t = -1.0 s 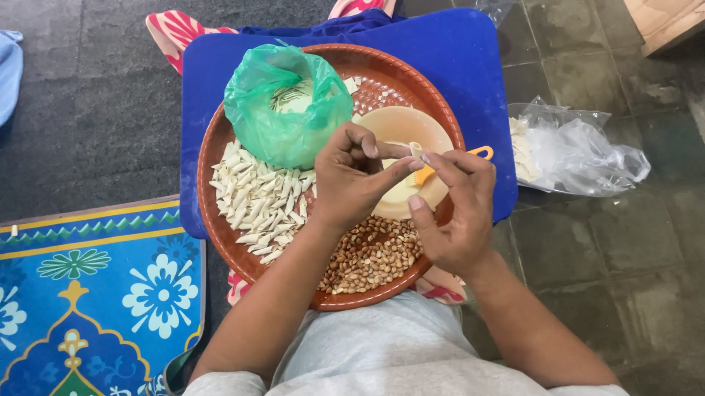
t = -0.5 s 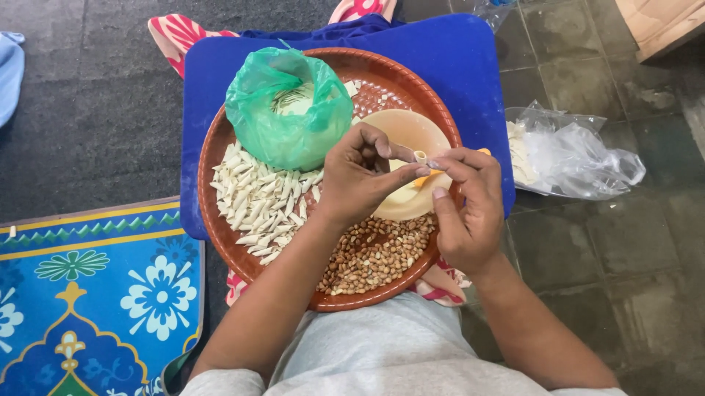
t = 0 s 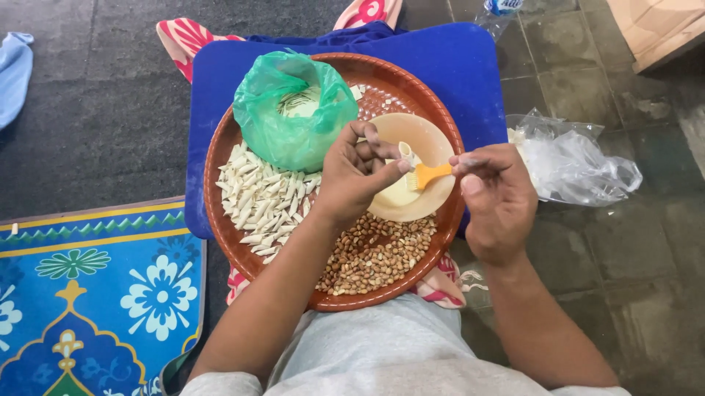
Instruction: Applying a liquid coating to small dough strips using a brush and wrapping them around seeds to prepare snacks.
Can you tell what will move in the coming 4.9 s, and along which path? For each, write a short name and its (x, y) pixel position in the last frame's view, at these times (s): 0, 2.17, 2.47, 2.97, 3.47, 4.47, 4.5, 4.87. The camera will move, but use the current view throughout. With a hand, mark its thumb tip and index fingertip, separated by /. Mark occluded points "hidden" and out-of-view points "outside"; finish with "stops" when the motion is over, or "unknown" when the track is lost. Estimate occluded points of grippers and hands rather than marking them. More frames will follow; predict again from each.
small rolled dough piece: (408, 154) (282, 164) (273, 163) (360, 154) (387, 153) (402, 173) (403, 174) (416, 188)
left hand: (405, 162)/(374, 139) (280, 171)/(249, 162) (267, 177)/(242, 164) (363, 160)/(328, 149) (390, 158)/(356, 150) (401, 184)/(365, 163) (401, 186)/(366, 164) (413, 198)/(380, 169)
right hand: (469, 177)/(465, 161) (606, 342)/(645, 358) (458, 299)/(452, 309) (392, 220)/(391, 185) (395, 210)/(393, 170) (418, 199)/(417, 166) (420, 198)/(417, 166) (421, 198)/(411, 175)

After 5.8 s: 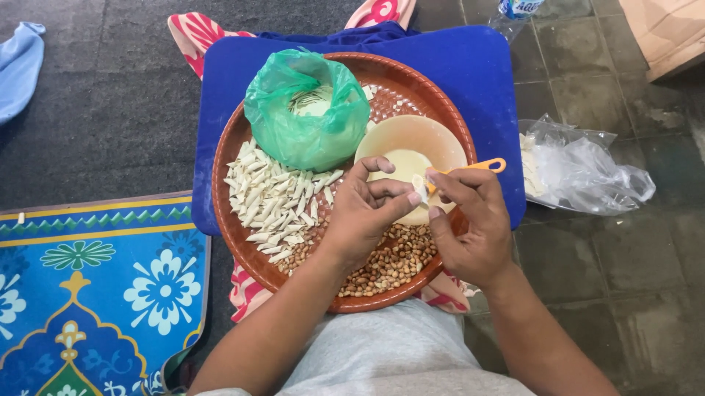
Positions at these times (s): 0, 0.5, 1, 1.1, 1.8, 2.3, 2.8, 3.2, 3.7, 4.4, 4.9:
small rolled dough piece: (420, 187) (428, 195) (426, 196) (426, 195) (201, 183) (222, 168) hidden hidden hidden hidden hidden
left hand: (417, 197)/(389, 168) (420, 208)/(394, 173) (420, 205)/(394, 173) (420, 208)/(394, 174) (204, 190)/(203, 171) (227, 173)/(217, 169) (244, 182)/(236, 180) (239, 184)/(229, 178) (248, 180)/(235, 172) (284, 102)/(293, 97) (291, 88)/(291, 87)
right hand: (432, 204)/(429, 174) (440, 201)/(427, 179) (440, 203)/(424, 192) (440, 204)/(426, 190) (470, 204)/(473, 179) (474, 199)/(478, 178) (478, 202)/(479, 185) (473, 209)/(472, 197) (387, 286)/(377, 276) (380, 298)/(365, 291) (380, 295)/(366, 292)

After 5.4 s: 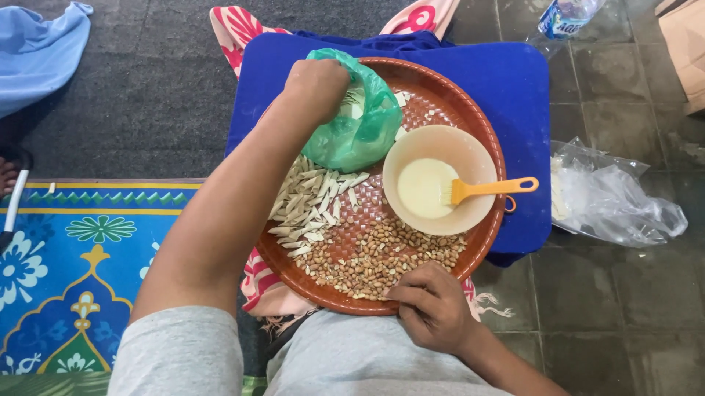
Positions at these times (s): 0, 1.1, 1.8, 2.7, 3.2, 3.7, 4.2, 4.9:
flat dough square: hidden hidden (388, 225) hidden hidden hidden (356, 93) (391, 95)
left hand: (325, 94)/(329, 90) (338, 87)/(339, 78) (369, 209)/(379, 212) (323, 91)/(327, 74) (312, 94)/(340, 51) (316, 117)/(327, 105) (358, 143)/(323, 101) (321, 116)/(325, 103)
right hand: (403, 301)/(391, 295) (404, 304)/(392, 300) (392, 248)/(405, 197) (370, 97)/(373, 96) (369, 91)/(365, 91) (372, 87)/(370, 89) (370, 90)/(372, 90) (399, 92)/(390, 80)

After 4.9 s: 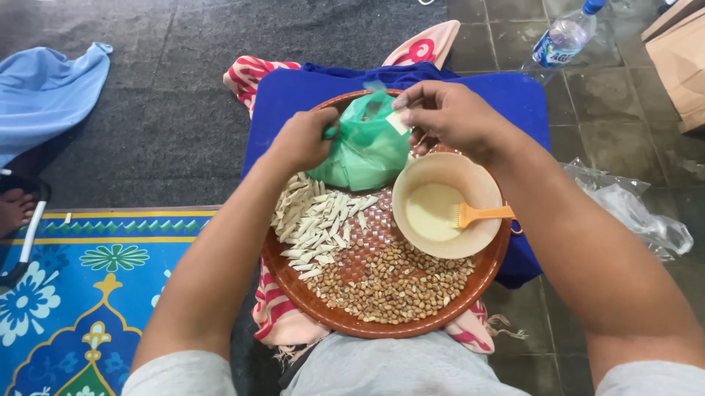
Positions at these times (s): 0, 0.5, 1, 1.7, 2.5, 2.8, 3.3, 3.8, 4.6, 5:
flat dough square: (399, 122) (462, 165) (441, 246) (364, 263) (360, 255) (360, 250) (378, 234) (401, 204) (408, 199) (409, 200)
orange pastry brush: (489, 213) (489, 213) (489, 213) (489, 213) (489, 213) (489, 213) (489, 213) (480, 217) (478, 223) (479, 223)
left hand: (330, 142)/(333, 129) (368, 129)/(349, 126) (388, 199)/(385, 177) (363, 270)/(363, 256) (356, 259)/(357, 248) (355, 255)/(355, 247) (373, 240)/(368, 234) (395, 214)/(387, 208) (401, 212)/(392, 197) (401, 208)/(390, 203)
right hand: (407, 119)/(397, 107) (471, 163)/(460, 152) (449, 258)/(448, 227) (404, 314)/(397, 294) (403, 302)/(408, 294) (416, 291)/(416, 285) (500, 213)/(538, 192) (489, 216)/(484, 211) (494, 226)/(484, 217) (497, 225)/(485, 217)

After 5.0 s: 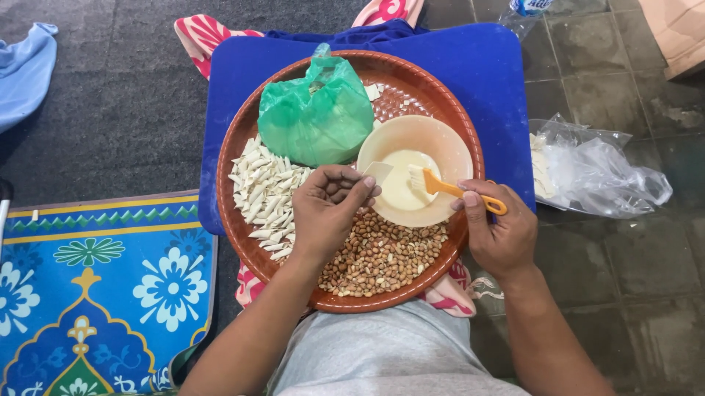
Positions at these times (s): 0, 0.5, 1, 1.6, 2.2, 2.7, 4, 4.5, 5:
flat dough square: (378, 173) (371, 182) (382, 173) (391, 180) (397, 181) (391, 193) (387, 170) (384, 174) (393, 182)
orange pastry brush: (454, 191) (467, 191) (476, 192) (482, 197) (489, 186) (492, 188) (478, 198) (489, 205) (477, 202)
left hand: (369, 182)/(358, 177) (361, 174)/(362, 166) (376, 178)/(368, 157) (375, 179)/(376, 163) (376, 180)/(379, 165) (396, 195)/(398, 181) (379, 173)/(376, 155) (382, 176)/(378, 166) (381, 183)/(379, 167)
right hand: (468, 193)/(457, 185) (483, 198)/(472, 187) (497, 201)/(485, 189) (500, 202)/(489, 190) (522, 196)/(504, 181) (528, 194)/(509, 183) (500, 204)/(490, 195) (511, 219)/(500, 205) (507, 210)/(495, 198)

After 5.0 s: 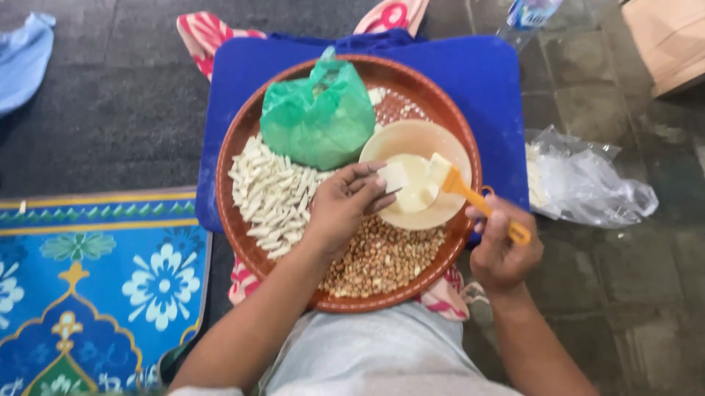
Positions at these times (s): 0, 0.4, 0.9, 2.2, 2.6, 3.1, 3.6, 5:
flat dough square: (393, 177) (403, 178) (401, 178) (408, 180) (406, 179) (399, 173) (396, 173) (411, 195)
orange pastry brush: (475, 199) (475, 193) (459, 194) (475, 186) (479, 184) (479, 195) (487, 196) (489, 159)
left hand: (381, 177)/(380, 161) (390, 179)/(380, 159) (389, 179)/(376, 158) (392, 184)/(378, 160) (391, 185)/(377, 161) (384, 178)/(369, 155) (382, 176)/(368, 153) (397, 194)/(391, 164)
right hand: (505, 206)/(492, 195) (511, 207)/(494, 195) (491, 205)/(477, 196) (508, 201)/(493, 189) (512, 199)/(496, 187) (513, 207)/(497, 198) (523, 203)/(500, 193) (523, 144)/(511, 142)

